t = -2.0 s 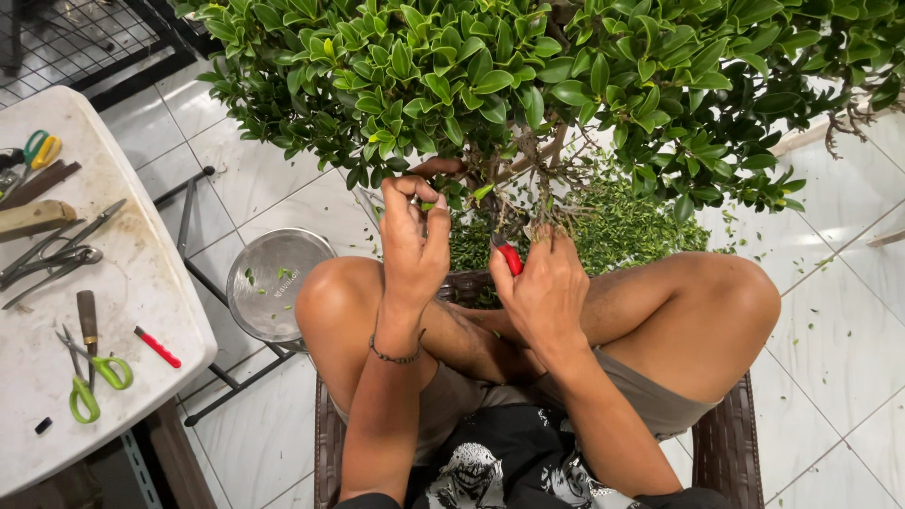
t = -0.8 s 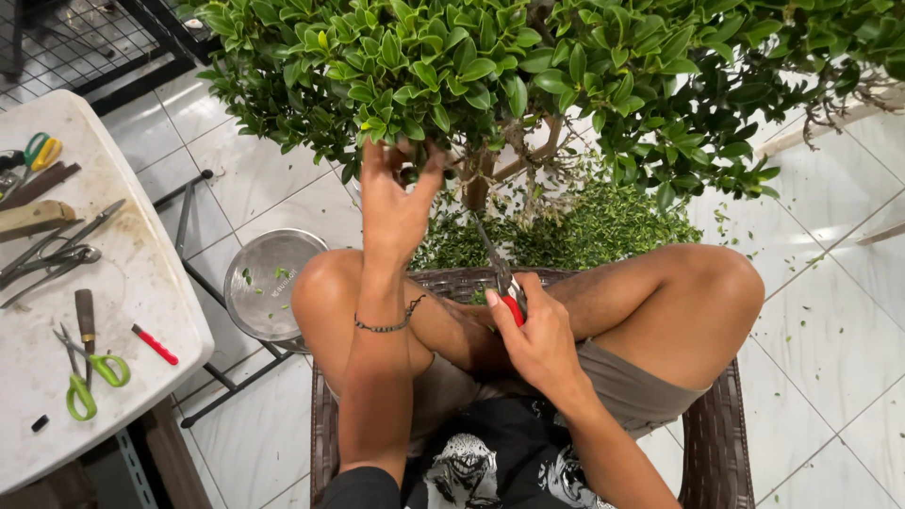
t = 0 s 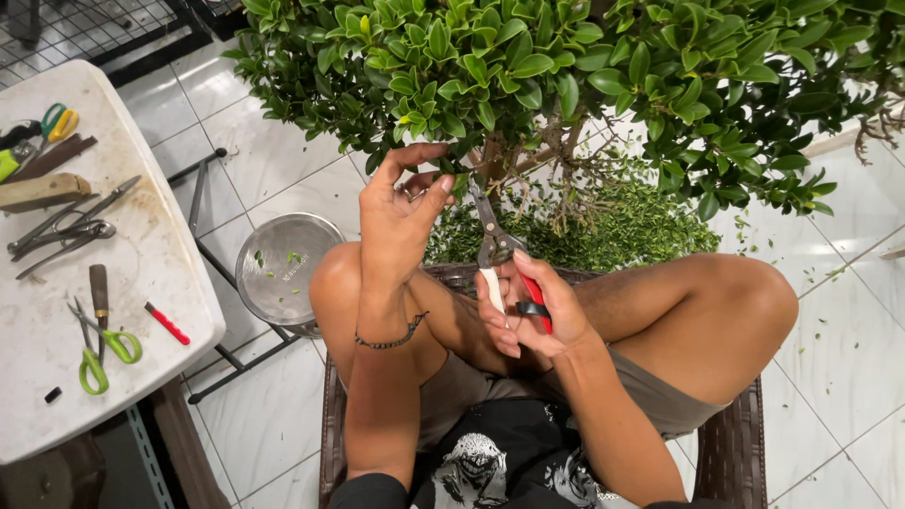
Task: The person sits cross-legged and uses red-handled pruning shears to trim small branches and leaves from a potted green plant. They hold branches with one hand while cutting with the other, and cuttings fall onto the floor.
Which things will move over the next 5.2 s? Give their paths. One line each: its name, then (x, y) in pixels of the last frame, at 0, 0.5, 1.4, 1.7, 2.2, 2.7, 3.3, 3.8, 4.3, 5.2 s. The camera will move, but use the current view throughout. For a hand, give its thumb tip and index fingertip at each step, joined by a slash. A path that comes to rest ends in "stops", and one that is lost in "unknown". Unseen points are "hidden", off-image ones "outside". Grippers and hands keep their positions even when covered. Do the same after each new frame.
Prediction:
right hand: (520, 254)/(479, 291) (503, 269)/(484, 302) (497, 258)/(480, 297) (497, 257)/(482, 295) (502, 264)/(488, 302) (498, 261)/(489, 289) (501, 262)/(491, 301) (496, 267)/(494, 294) (502, 270)/(496, 295) (497, 268)/(521, 265)

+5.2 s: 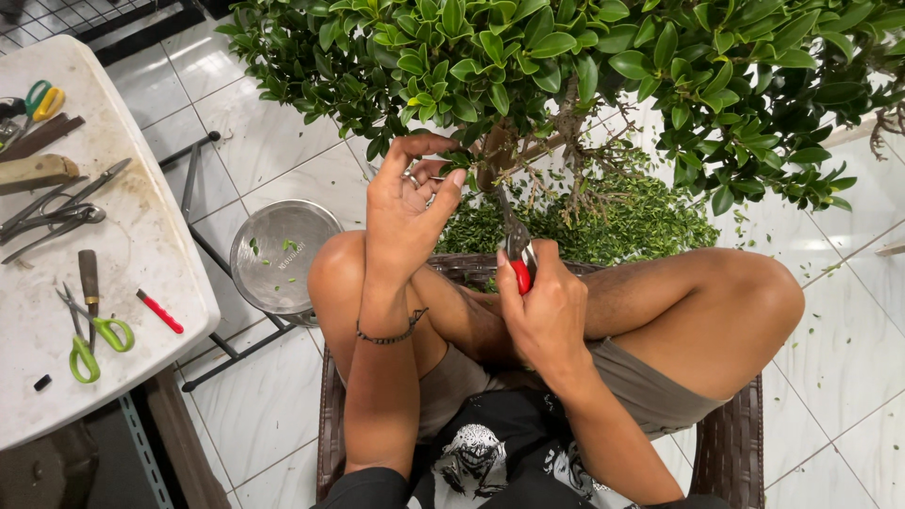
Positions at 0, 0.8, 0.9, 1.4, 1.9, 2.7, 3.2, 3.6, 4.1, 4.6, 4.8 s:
red and white handled pruning shears: (519, 250) (512, 251) (509, 254) (513, 248) (517, 244) (505, 246) (508, 241) stops
left hand: (457, 174)/(445, 147) (455, 172)/(452, 158) (464, 176)/(452, 158) (463, 174)/(454, 169) (457, 178)/(460, 183) (453, 175)/(456, 182) (451, 178)/(454, 186) (450, 176)/(450, 192) (449, 179)/(450, 198) stops
right hand: (500, 259)/(524, 257) (504, 264)/(488, 287) (515, 263)/(485, 297) (537, 243)/(490, 289) (540, 237)/(501, 282) (524, 240)/(478, 286) (531, 233)/(483, 280) (531, 233)/(482, 278) (535, 227)/(489, 275) (537, 231)/(488, 277) (530, 228)/(482, 278)

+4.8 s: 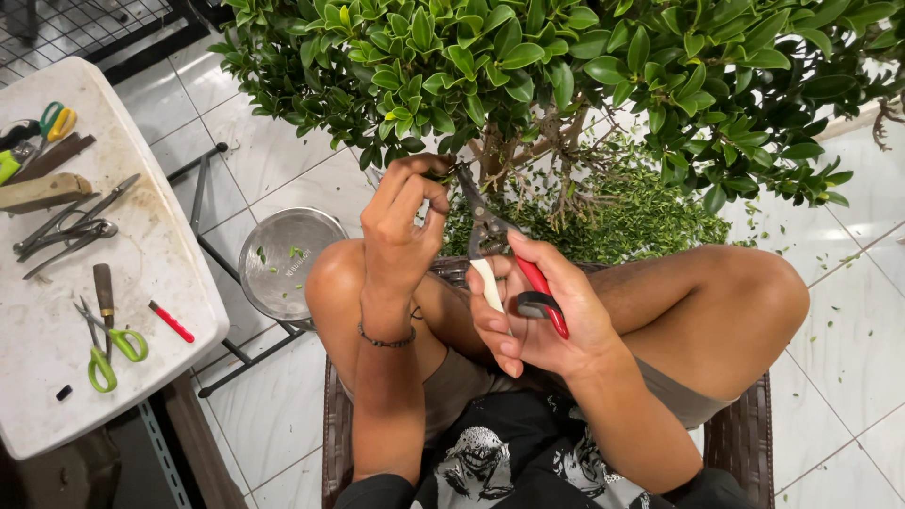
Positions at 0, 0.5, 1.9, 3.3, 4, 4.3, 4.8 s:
red and white handled pruning shears: (495, 242) (499, 239) (499, 259) (500, 262) (500, 254) stops
left hand: (437, 185)/(437, 211) (439, 177)/(439, 186) (444, 181)/(413, 146) (441, 173)/(414, 142) (449, 175)/(432, 145) (451, 165)/(435, 139) (447, 168)/(429, 137)
right hand: (519, 233)/(473, 285) (519, 229)/(478, 282) (517, 252)/(483, 302) (487, 265)/(501, 279) (484, 259)/(505, 258) (479, 259)/(506, 255) (474, 260)/(500, 252)

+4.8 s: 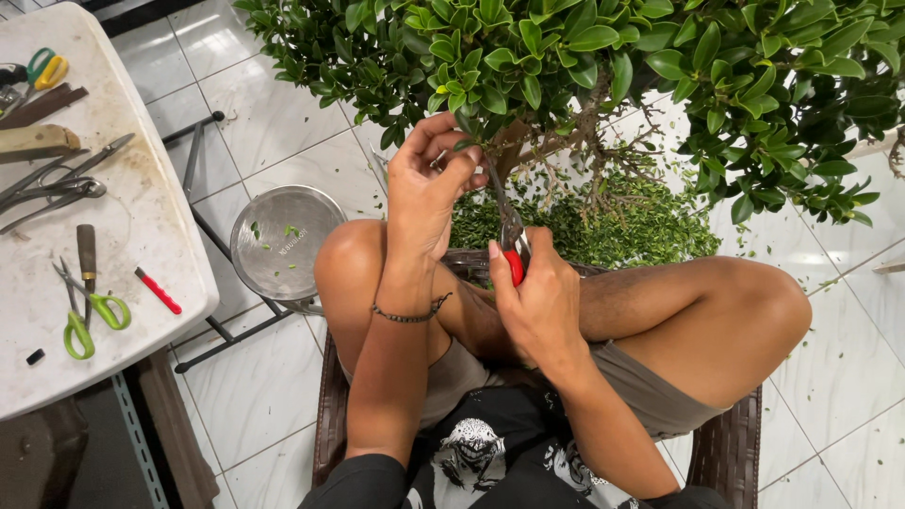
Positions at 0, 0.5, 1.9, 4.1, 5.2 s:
red and white handled pruning shears: (513, 245) (515, 241) (493, 243) hidden hidden
left hand: (478, 152)/(462, 119) (476, 156)/(463, 132) (453, 149)/(446, 134) (490, 197)/(483, 180) (500, 200)/(488, 187)
right hand: (494, 249)/(518, 244) (496, 247)/(524, 242) (491, 247)/(466, 272) unknown

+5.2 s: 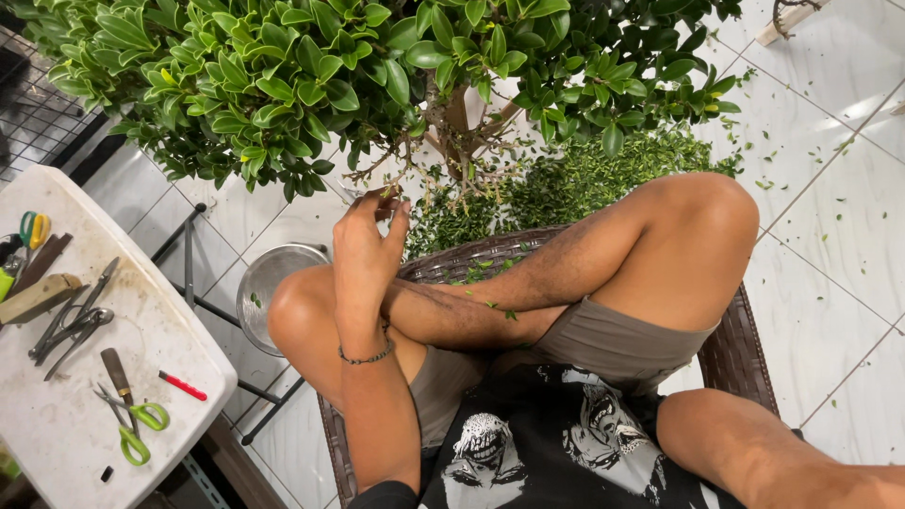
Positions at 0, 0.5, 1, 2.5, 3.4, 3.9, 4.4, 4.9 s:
red and white handled pruning shears: hidden hidden hidden (576, 88) (567, 93) (537, 153) (518, 121) (494, 106)
left hand: (405, 207)/(395, 199) (406, 206)/(397, 195) (403, 208)/(397, 196) (403, 214)/(397, 205) (512, 189)/(480, 152) stops

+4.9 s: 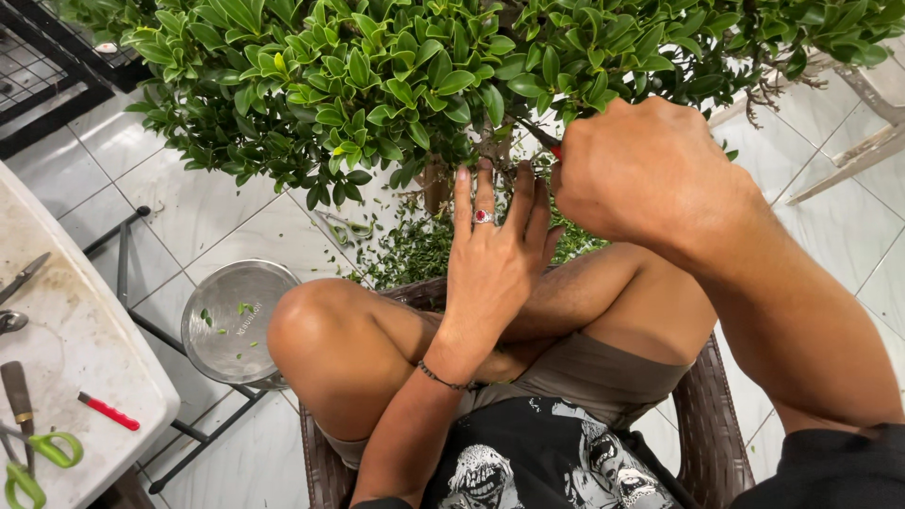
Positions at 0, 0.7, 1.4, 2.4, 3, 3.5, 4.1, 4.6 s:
red and white handled pruning shears: (557, 147) (568, 171) (574, 166) (574, 154) (558, 136) (595, 148) (691, 275) (704, 272)
left hand: (563, 226)/(540, 187) (564, 225)/(543, 189) (563, 224)/(541, 191) (560, 225)/(544, 185) (563, 223)/(542, 186) (560, 225)/(546, 183) (486, 197)/(489, 180) (500, 120)/(489, 108)
right hand: (581, 169)/(602, 179) (563, 177)/(614, 204) (587, 181)/(621, 197) (603, 163)/(636, 142) (587, 133)/(614, 153) (587, 172)/(641, 152) (664, 273)/(657, 251) (685, 274)/(668, 249)

